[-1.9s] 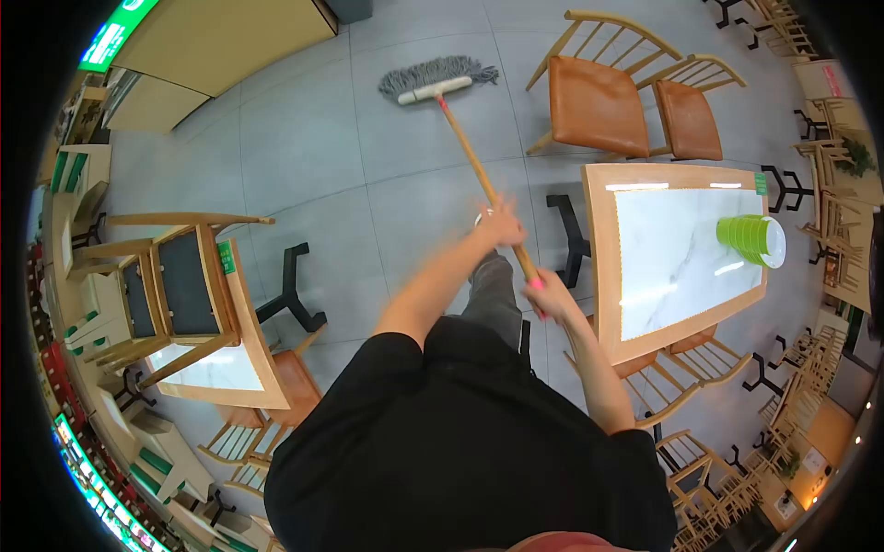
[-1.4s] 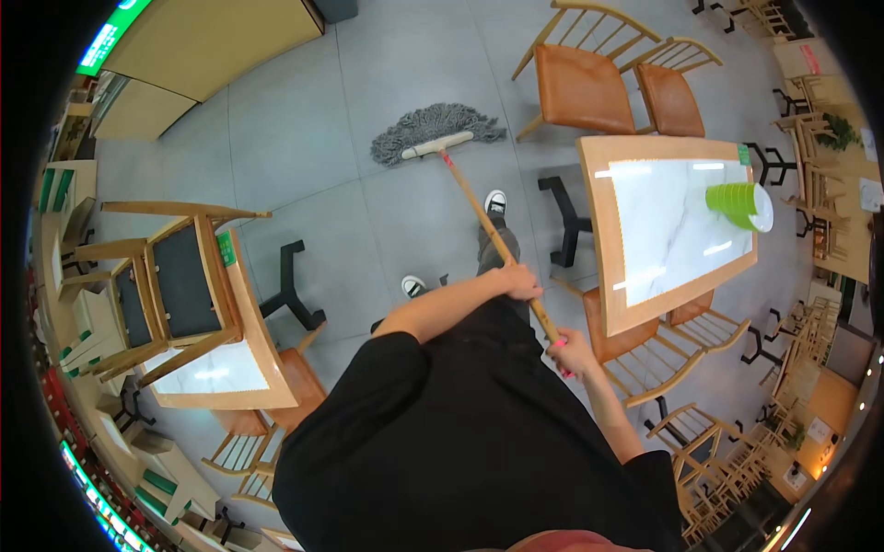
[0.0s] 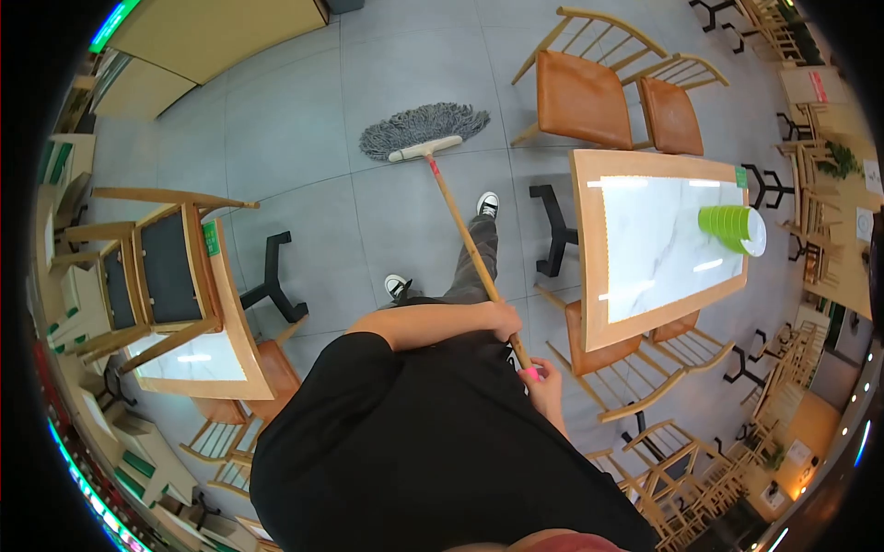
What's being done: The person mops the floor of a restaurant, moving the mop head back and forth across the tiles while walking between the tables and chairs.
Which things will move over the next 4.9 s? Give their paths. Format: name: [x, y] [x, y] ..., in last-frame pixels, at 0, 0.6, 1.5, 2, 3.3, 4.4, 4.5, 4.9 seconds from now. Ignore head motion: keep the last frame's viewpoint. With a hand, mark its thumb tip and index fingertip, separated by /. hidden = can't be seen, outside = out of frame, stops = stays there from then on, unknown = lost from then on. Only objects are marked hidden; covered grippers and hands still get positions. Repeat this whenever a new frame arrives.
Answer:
wooden-handled mop with gray string head: [460, 222] [438, 96] [447, 199] [403, 90] [435, 129] [457, 201] [458, 177] [445, 88]
left hand: [500, 338]/[505, 335] [466, 162]/[466, 161] [480, 324]/[486, 317] [403, 169]/[399, 140] [477, 208]/[476, 208] [485, 290]/[491, 287] [487, 260]/[491, 256] [455, 136]/[458, 129]
right hand: [521, 370]/[530, 360] [477, 180]/[480, 171] [503, 349]/[507, 340] [410, 153]/[410, 154] [491, 224]/[486, 227] [508, 322]/[506, 317] [508, 290]/[505, 285] [475, 144]/[473, 146]

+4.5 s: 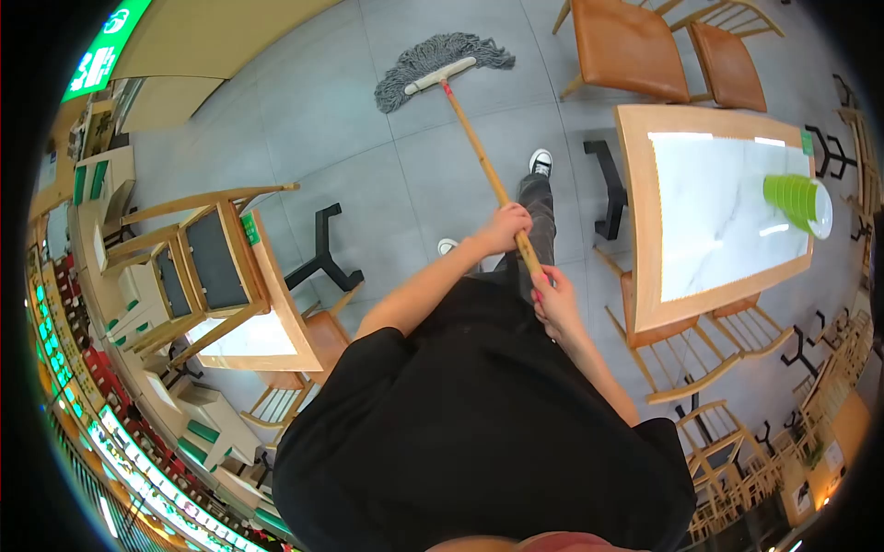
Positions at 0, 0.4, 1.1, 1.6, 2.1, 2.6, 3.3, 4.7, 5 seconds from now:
wooden-handled mop with gray string head: [478, 149] [453, 51] [481, 180] [435, 83] [447, 84] [467, 166] [440, 54] [484, 56] [509, 177]
left hand: [520, 236]/[524, 233] [477, 100]/[479, 92] [534, 312]/[535, 305] [475, 148]/[476, 132] [524, 164]/[529, 155] [530, 301]/[536, 296] [497, 113]/[501, 106] [535, 133]/[535, 127] [536, 308]/[540, 305]
right hand: [534, 276]/[534, 269] [492, 111]/[493, 112] [542, 340]/[547, 328] [475, 163]/[480, 175] [530, 174]/[536, 185] [535, 318]/[535, 326] [503, 116]/[502, 133] [558, 155]/[556, 170] [555, 348]/[545, 355]

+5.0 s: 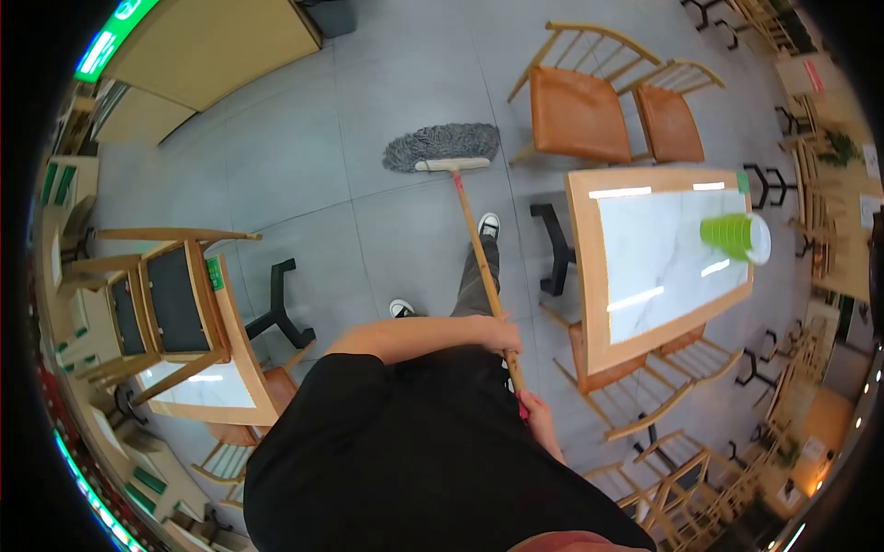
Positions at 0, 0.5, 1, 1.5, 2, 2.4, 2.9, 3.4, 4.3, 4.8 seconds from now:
wooden-handled mop with gray string head: [475, 239] [483, 227] [500, 110] [477, 193] [462, 229] [472, 123] [466, 164] [460, 251] [468, 101] [456, 250]
left hand: [500, 356]/[504, 353] [509, 333]/[515, 330] [517, 162]/[514, 164] [511, 292]/[511, 286] [491, 348]/[497, 344] [518, 192]/[518, 192] [506, 259]/[508, 251] [494, 364]/[493, 358] [483, 161]/[488, 158] [498, 360]/[501, 353]
right hand: [524, 388]/[515, 395] [526, 363]/[519, 374] [524, 176]/[525, 188] [522, 329]/[522, 335] [510, 387]/[506, 391] [551, 214]/[548, 224] [529, 294]/[524, 306] [511, 407]/[507, 408] [500, 185]/[503, 192] [524, 401]/[522, 404]

